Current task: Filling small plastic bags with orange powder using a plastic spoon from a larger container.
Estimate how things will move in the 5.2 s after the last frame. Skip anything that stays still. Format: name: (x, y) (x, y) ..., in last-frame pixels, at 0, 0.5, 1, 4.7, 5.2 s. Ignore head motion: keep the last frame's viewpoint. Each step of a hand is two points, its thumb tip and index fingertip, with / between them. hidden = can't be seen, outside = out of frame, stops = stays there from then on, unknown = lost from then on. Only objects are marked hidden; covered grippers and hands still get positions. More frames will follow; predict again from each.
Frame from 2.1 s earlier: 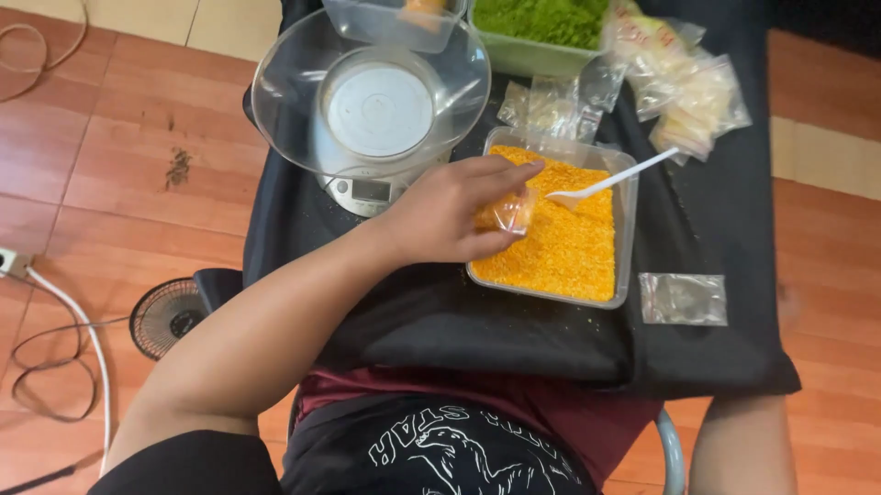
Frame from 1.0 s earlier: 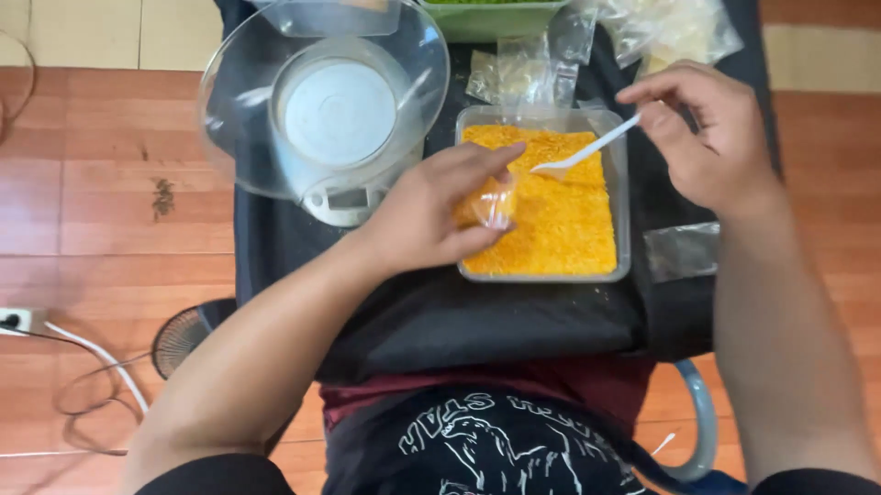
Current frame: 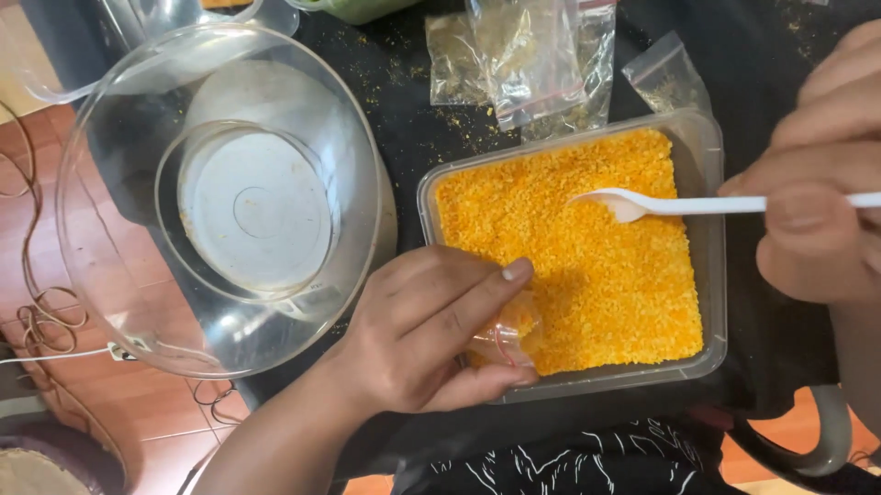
white plastic spoon: (736, 205) (695, 182) hidden (686, 190) (680, 266)
small zip bag of orange powder: (504, 334) (495, 339) (499, 335) (487, 330) (481, 332)
left hand: (526, 375)/(515, 273) (526, 367)/(506, 272) (535, 362)/(505, 269) (516, 345)/(476, 262) (520, 346)/(480, 258)
right hand: (778, 193)/(719, 173) (775, 134)/(724, 158) unknown

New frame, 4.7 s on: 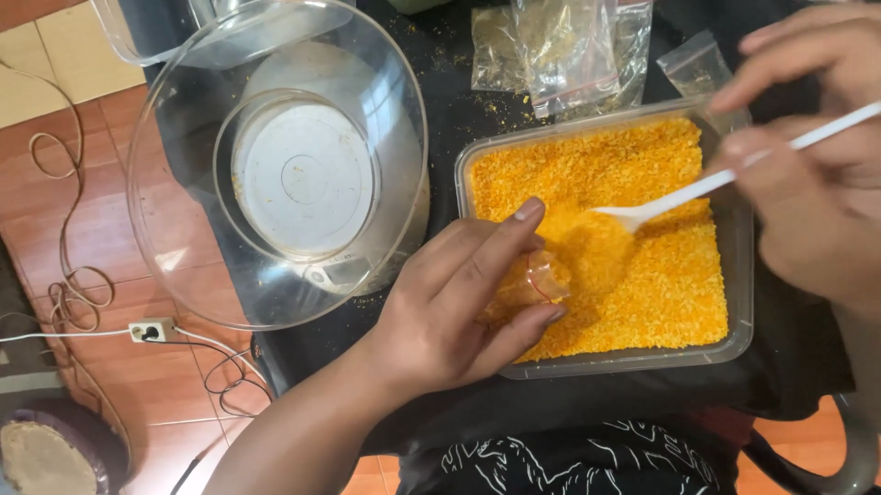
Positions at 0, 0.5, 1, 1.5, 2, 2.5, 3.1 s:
white plastic spoon: (723, 176) (714, 250) (739, 161) (733, 184) (722, 269) (692, 198) (719, 228)
left hand: (554, 304)/(526, 211) (558, 304)/(530, 208) (561, 307)/(540, 215) (562, 306)/(541, 216) (561, 306)/(545, 216) (562, 308)/(541, 218) (575, 319)/(545, 219)
right hand: (746, 122)/(715, 155) (804, 273)/(709, 237) (796, 102)/(763, 128) (828, 104)/(802, 124) (825, 303)/(709, 253) (695, 160)/(675, 188) (848, 214)/(740, 204)

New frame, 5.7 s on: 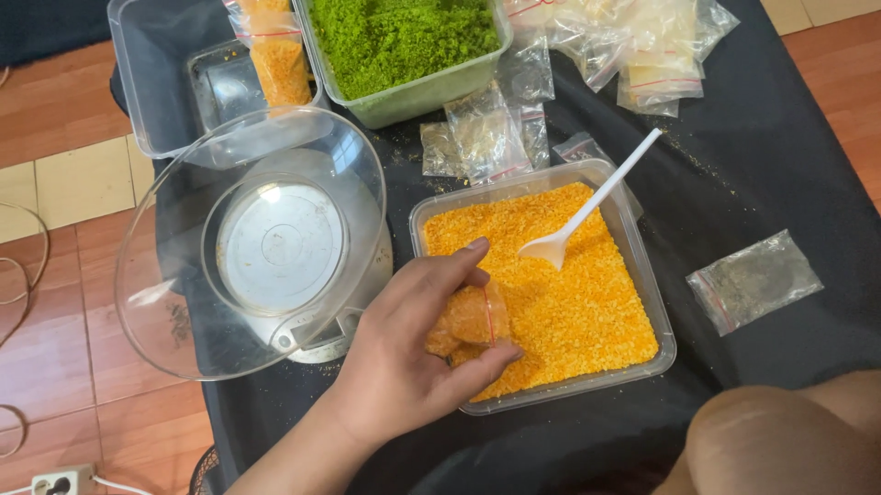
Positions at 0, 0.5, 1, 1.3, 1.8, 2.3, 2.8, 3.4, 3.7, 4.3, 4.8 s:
white plastic spoon: (589, 205) (589, 205) (589, 205) (589, 205) (594, 206) (592, 208) (601, 273) (591, 233) (600, 241) (657, 159) (615, 208)
small zip bag of orange powder: (469, 318) (472, 316) (467, 314) (466, 304) (466, 294) (459, 292) (453, 304) (456, 286) (458, 273) (440, 316) (432, 317)
left hand: (514, 349)/(480, 247) (514, 347)/(483, 246) (504, 333)/(470, 241) (494, 327)/(472, 258) (479, 319)/(480, 256) (470, 319)/(474, 251) (474, 333)/(469, 254) (478, 314)/(474, 232) (471, 300)/(474, 225) (476, 341)/(436, 239) (426, 351)/(444, 272)

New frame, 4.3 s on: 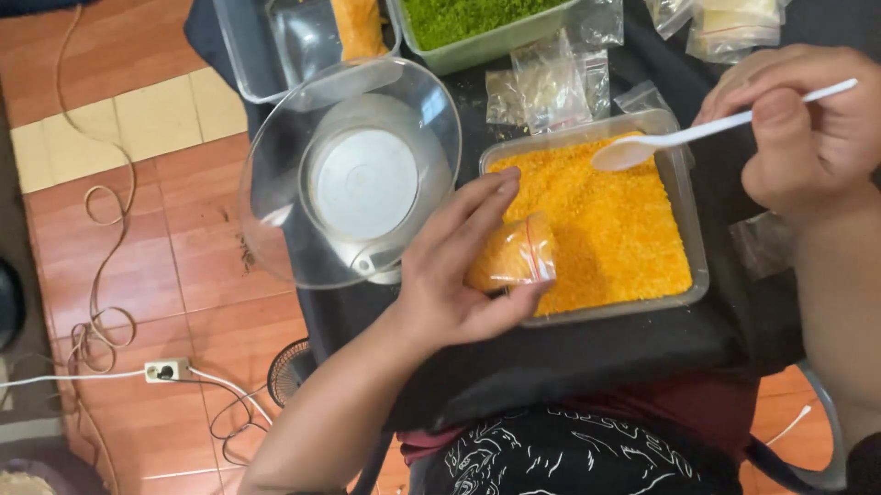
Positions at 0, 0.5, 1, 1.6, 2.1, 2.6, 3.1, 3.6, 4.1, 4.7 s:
white plastic spoon: (719, 125) (673, 172) (670, 191) (697, 152) (637, 160) (700, 140) (666, 209) (628, 178) (712, 154) (725, 153)
small zip bag of orange powder: (513, 256) (508, 256) (518, 246) (520, 237) (529, 239) (530, 239) (530, 243) (531, 238) stops
left hand: (541, 277)/(514, 193) (506, 281)/(518, 221) (510, 292)/(522, 211) (530, 276)/(521, 189) (542, 267)/(529, 196) (545, 263)/(530, 193) stops
right hand: (760, 97)/(731, 103) (690, 174)/(669, 164) (697, 213)/(661, 206) (717, 138)/(685, 140) (638, 134)/(649, 141) (751, 83)/(710, 113) (709, 214)/(665, 195) (616, 163)/(616, 170) (781, 94)/(704, 141) (819, 130)/(709, 143)

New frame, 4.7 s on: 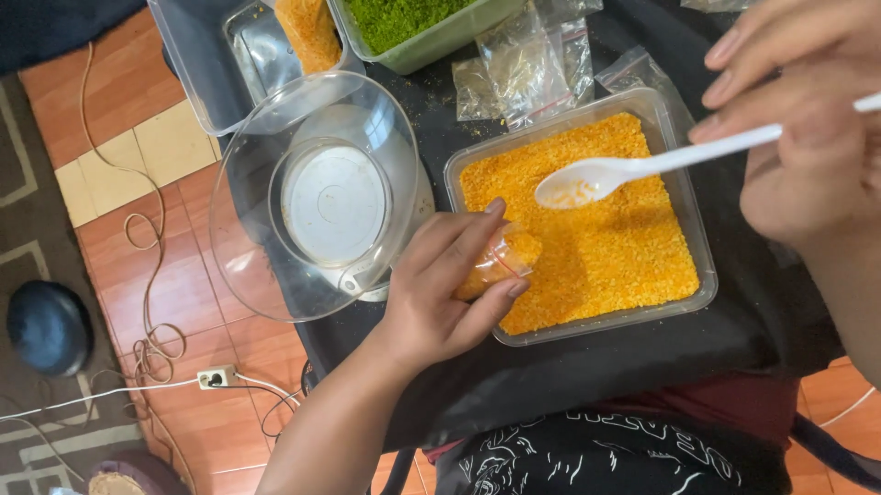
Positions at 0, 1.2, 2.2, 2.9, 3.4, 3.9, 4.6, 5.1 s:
white plastic spoon: (709, 150) (683, 142) (610, 174) (637, 255) (622, 167) (682, 132) (614, 311) (637, 159)
left hand: (520, 281)/(496, 210) (519, 284)/(496, 210) (516, 280)/(495, 210) (519, 275)/(495, 207) (517, 275)/(494, 208) (519, 273)/(493, 205) (525, 259)/(491, 199) (523, 267)/(492, 201)
right hand: (824, 115)/(697, 131) (746, 71)/(691, 125) (600, 144)/(601, 173) (676, 301)/(614, 239) (613, 141)/(622, 156) (733, 63)/(676, 110) (636, 378)/(625, 304) (631, 123)/(655, 159)

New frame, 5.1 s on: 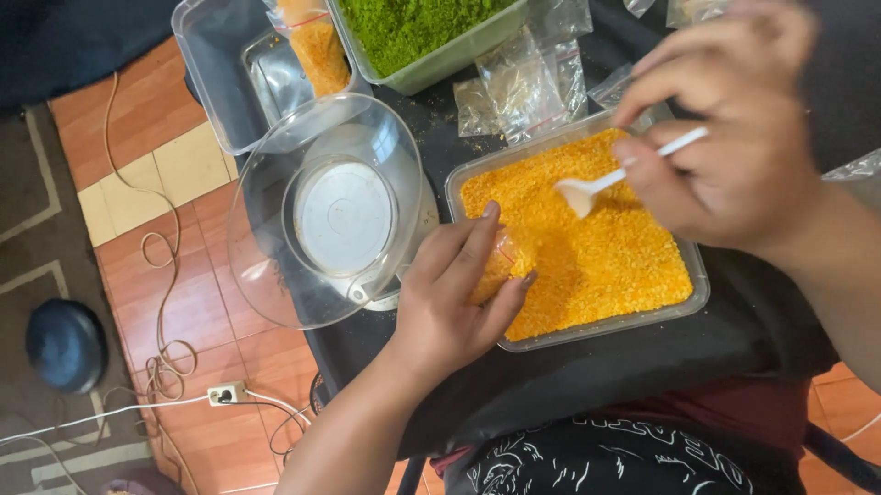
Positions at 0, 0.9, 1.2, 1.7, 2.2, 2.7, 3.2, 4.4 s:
white plastic spoon: (626, 170) (612, 178) (618, 187) (615, 186) (618, 170) (626, 169) (624, 171) (611, 164)
small zip bag of orange powder: (502, 261) (509, 269) (516, 272) (494, 279) (480, 281) (494, 276) (497, 267) (494, 276)
left hand: (523, 274)/(492, 212) (537, 284)/(504, 219) (544, 286)/(513, 222) (533, 288)/(493, 214) (516, 303)/(484, 232) (517, 319)/(492, 235) (528, 298)/(496, 220) (529, 294)/(505, 220)
right hand: (618, 137)/(644, 170) (602, 151)/(621, 156) (611, 169)/(629, 163) (612, 163)/(638, 159) (602, 163)/(620, 159) (610, 171)/(613, 162) (607, 173)/(612, 161) (611, 134)/(604, 157)

